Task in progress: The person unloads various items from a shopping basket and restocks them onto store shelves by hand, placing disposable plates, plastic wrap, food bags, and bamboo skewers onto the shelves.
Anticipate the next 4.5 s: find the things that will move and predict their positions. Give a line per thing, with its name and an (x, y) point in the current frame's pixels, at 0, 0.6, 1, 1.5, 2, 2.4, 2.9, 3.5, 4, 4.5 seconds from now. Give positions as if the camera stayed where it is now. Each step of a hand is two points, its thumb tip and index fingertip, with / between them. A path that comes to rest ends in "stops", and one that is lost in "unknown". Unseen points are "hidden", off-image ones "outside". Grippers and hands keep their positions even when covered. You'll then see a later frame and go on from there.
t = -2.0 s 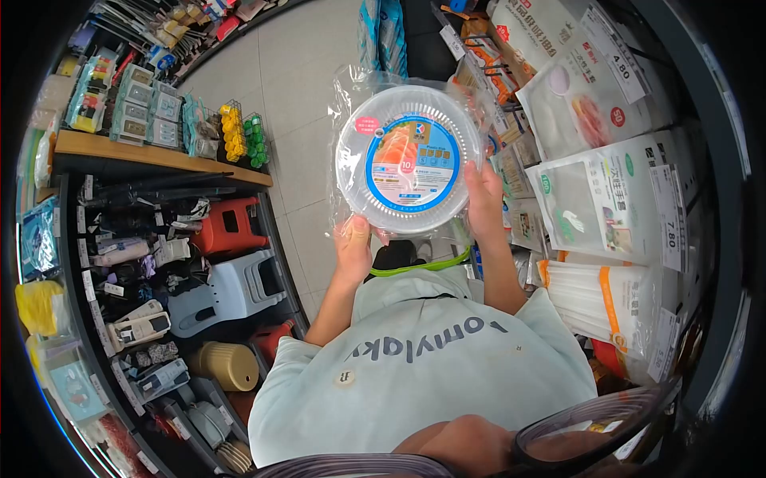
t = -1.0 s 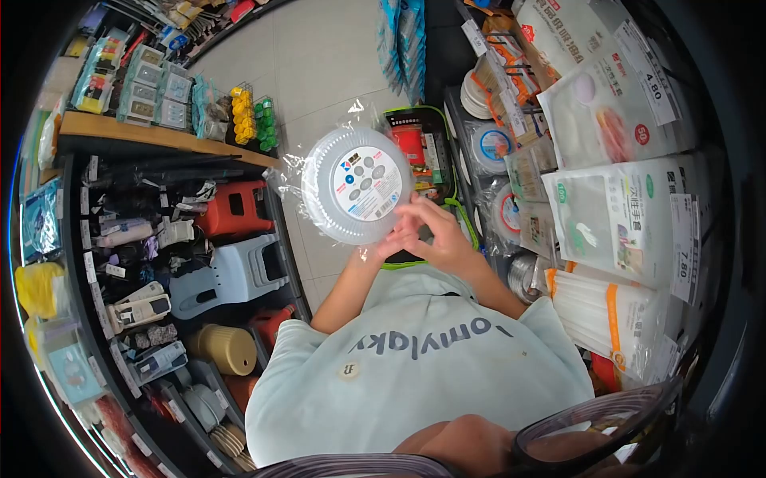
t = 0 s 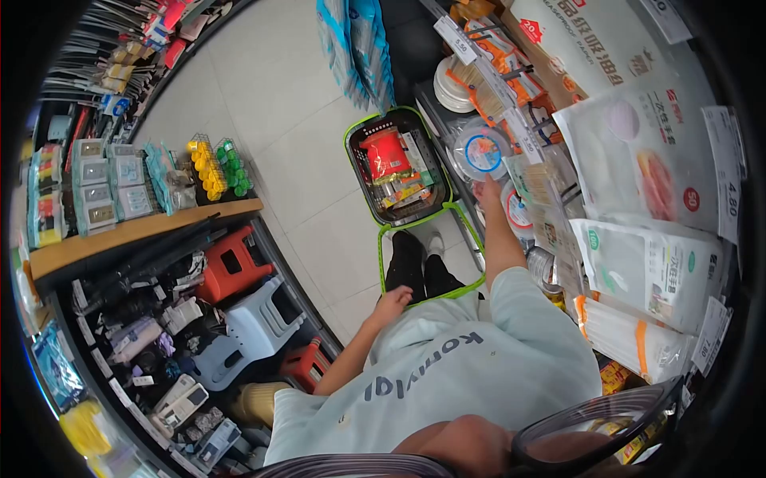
black and green shopping basket: (397, 165) (403, 177) (433, 229) (427, 312) (403, 375) (400, 395) (449, 410) (492, 420) (486, 445) (471, 454)
left hand: (410, 297)/(411, 292) (418, 294)/(412, 296) (442, 313)/(429, 316) (427, 337)/(414, 328) (423, 382)/(409, 376) (425, 394)/(412, 386) (457, 401)/(444, 394) (483, 413)/(476, 408) (474, 425)/(465, 421) (470, 437)/(460, 432)
right hand: (485, 172)/(480, 176) (435, 264)/(439, 262) (460, 292)/(469, 288) (449, 337)/(460, 323) (441, 377)/(451, 366) (449, 384)/(453, 377) (477, 392)/(480, 382) (504, 410)/(508, 399) (492, 423)/(495, 412) (487, 433)/(488, 425)

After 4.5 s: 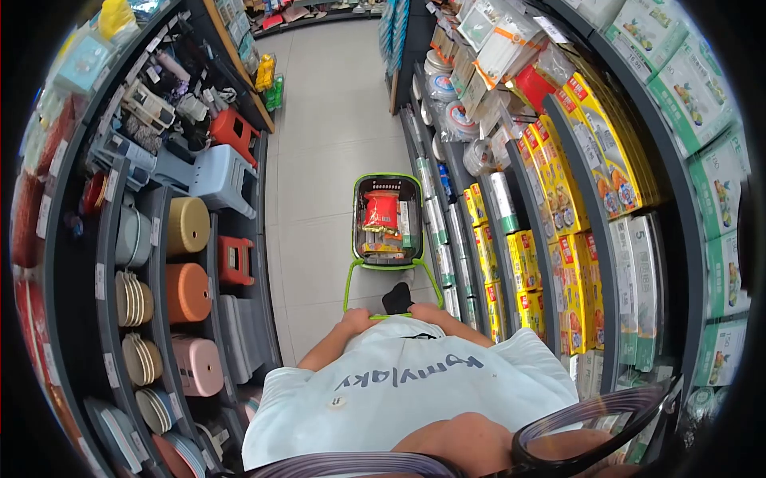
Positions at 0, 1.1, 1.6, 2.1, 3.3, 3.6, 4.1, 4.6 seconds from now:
black and green shopping basket: (388, 220) (399, 259) (408, 275) (409, 284) (407, 330) (408, 333) stops
left hand: (382, 322)/(369, 321) (408, 373)/(402, 369) (431, 393)/(421, 390) (420, 401)/(414, 396) (406, 434)/(400, 433) (410, 423)/(402, 420) (425, 419)/(415, 415) (403, 392)/(400, 395)
right hand: (408, 321)/(411, 316) (443, 371)/(444, 364) (459, 390)/(462, 382) (449, 396)/(454, 391) (442, 431)/(446, 429) (445, 426)/(450, 425) (451, 413)/(458, 413) (444, 369)/(448, 369)

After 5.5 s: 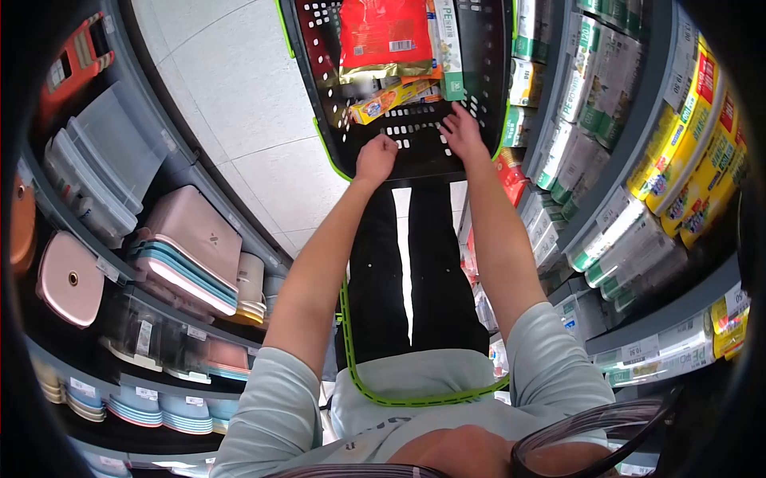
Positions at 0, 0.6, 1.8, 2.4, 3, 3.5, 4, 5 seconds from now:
black and green shopping basket: (401, 72) (401, 72) (401, 72) (474, 202) hidden hidden hidden hidden
white and green PE plastic wrap box: (449, 45) (448, 23) hidden hidden hidden hidden hidden hidden
left hand: (394, 143)/(390, 148) (391, 122)/(390, 127) (486, 406)/(481, 388) (495, 442)/(497, 416) outside/(503, 461) (516, 471)/(528, 441) unknown
right hand: (453, 103)/(451, 108) (467, 65)/(451, 72) (598, 331)/(561, 320) unknown

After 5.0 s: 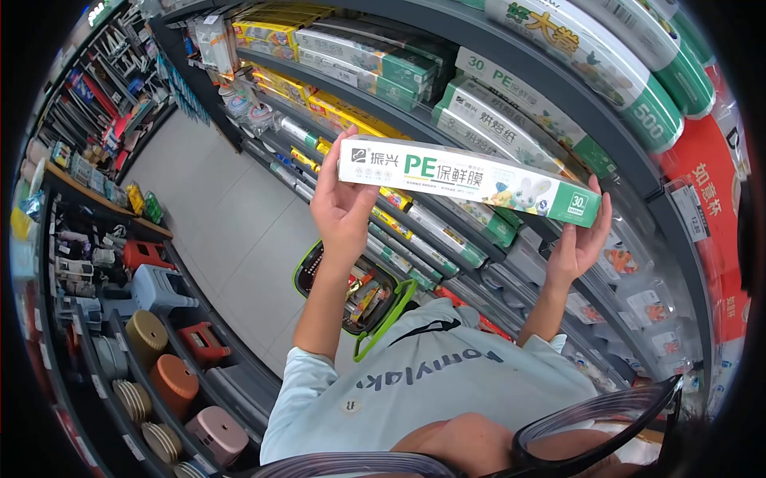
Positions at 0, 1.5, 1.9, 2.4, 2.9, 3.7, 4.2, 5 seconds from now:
black and green shopping basket: (357, 290) (357, 290) (357, 290) (357, 290) (357, 290) (314, 289) (286, 245) (276, 218)
white and green PE plastic wrap box: (469, 178) (529, 123) (535, 110) stops
left hand: (377, 182)/(343, 133) (472, 90)/(447, 64) (424, 123)/(423, 104) (249, 453)/(256, 441) outside/(228, 465) (354, 335)/(353, 342) (337, 306)/(332, 321) (323, 274)/(321, 287)
right hand: (572, 218)/(607, 190) (611, 186)/(624, 188) (588, 201)/(589, 198) (572, 318)/(552, 297) (523, 371)/(497, 376) (372, 327)/(379, 313) (356, 296)/(360, 290) (341, 253)/(343, 253)

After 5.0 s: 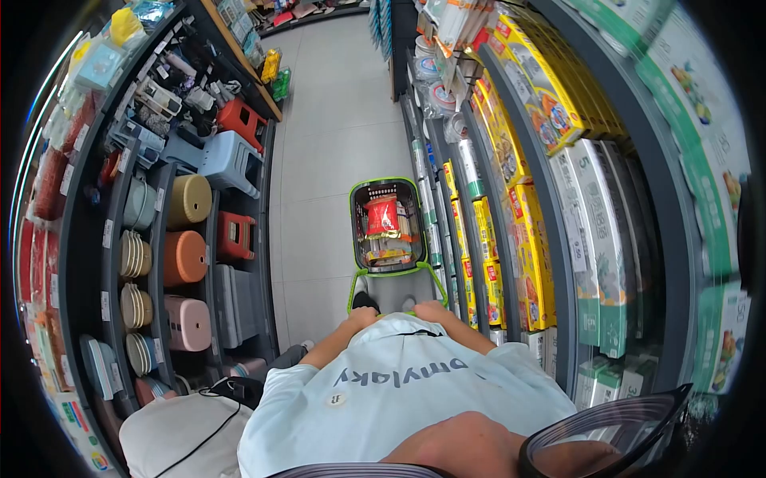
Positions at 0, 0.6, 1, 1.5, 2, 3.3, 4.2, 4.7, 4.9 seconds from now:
black and green shopping basket: (387, 225) (373, 194) (360, 176) (359, 164) (369, 154) (378, 149) (364, 136) (363, 125) (365, 127)
left hand: (386, 318)/(375, 320) (361, 276)/(353, 277) (339, 251)/(331, 254) (341, 228)/(329, 234) (353, 199)/(338, 204) (367, 169)/(351, 177) (338, 139)/(335, 149) (333, 136)/(328, 145) (341, 137)/(336, 144)
right hand: (416, 316)/(417, 314) (391, 275)/(394, 275) (364, 254)/(368, 253) (366, 233)/(370, 233) (374, 207)/(379, 208) (381, 173)/(393, 175) (360, 149)/(369, 154) (353, 147)/(363, 151) (359, 145)/(369, 150)

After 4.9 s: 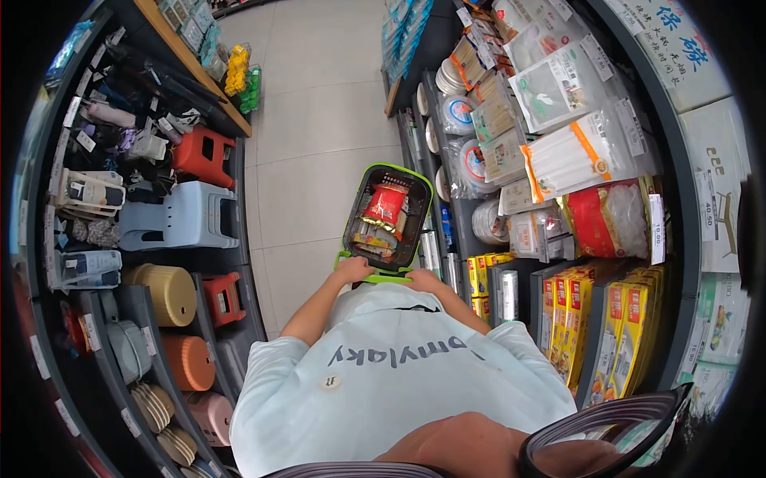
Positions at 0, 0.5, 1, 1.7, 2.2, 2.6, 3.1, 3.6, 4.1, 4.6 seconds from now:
black and green shopping basket: (388, 219) (396, 221) (390, 208) (390, 208) (390, 208) (390, 208) (390, 208) (390, 208) (382, 202) (403, 211)
red and gold bag: (384, 206) (384, 206) (384, 206) (384, 206) (384, 206) (384, 216) (377, 220) (404, 241) (425, 187) (476, 204)
left hand: (374, 268)/(365, 271) (400, 262)/(390, 267) (377, 262)/(372, 266) (373, 250)/(369, 253) (375, 240)/(373, 244) (376, 248)/(376, 250) (373, 253)/(371, 259) (380, 268)/(372, 271) (378, 260)/(369, 259) (423, 232)/(421, 229)
right hand: (400, 284)/(407, 282) (438, 269)/(440, 274) (420, 280)/(428, 283) (405, 234)/(409, 238) (396, 237)/(400, 238) (390, 218)/(393, 223) (382, 214)/(381, 218) (412, 235)/(406, 238) (453, 210)/(440, 205) (553, 258)/(538, 250)

